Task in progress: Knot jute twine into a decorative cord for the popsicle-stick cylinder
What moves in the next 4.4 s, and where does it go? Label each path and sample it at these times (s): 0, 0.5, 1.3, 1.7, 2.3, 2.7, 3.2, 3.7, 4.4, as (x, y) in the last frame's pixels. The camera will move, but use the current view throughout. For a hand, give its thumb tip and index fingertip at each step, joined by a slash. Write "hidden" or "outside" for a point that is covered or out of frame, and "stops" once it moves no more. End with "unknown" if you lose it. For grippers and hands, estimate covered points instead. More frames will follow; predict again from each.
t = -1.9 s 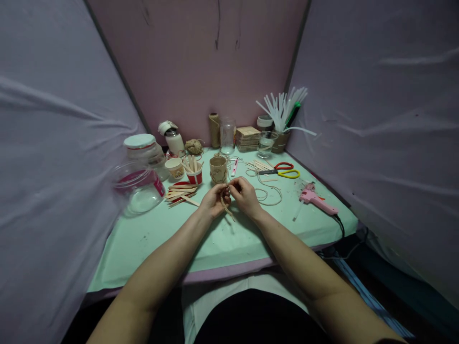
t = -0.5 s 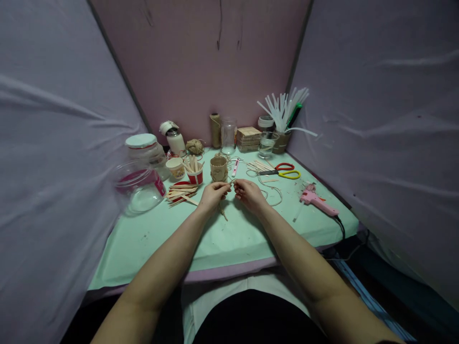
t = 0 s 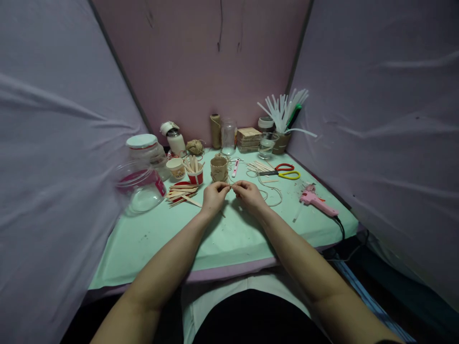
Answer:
left hand: (230, 187)/(231, 187) (233, 187)/(232, 189) (233, 186)/(231, 187) (234, 186)/(233, 187) stops
right hand: (232, 185)/(234, 188) (235, 182)/(237, 185) (234, 182)/(238, 187) (235, 182)/(238, 186) (240, 175)/(237, 183) (237, 181)/(238, 184) (239, 180)/(238, 185) (235, 183)/(236, 187) (235, 184)/(237, 188)

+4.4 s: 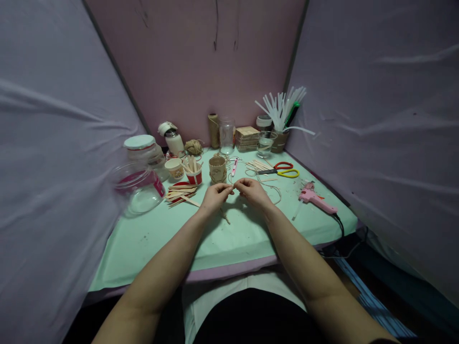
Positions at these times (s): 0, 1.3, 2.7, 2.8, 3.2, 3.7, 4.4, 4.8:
left hand: (235, 187)/(235, 190) (229, 187)/(231, 188) (231, 186)/(230, 186) (230, 185)/(229, 186) (231, 185)/(231, 187) (231, 183)/(230, 186) (230, 188)/(228, 185) (227, 189)/(224, 187)

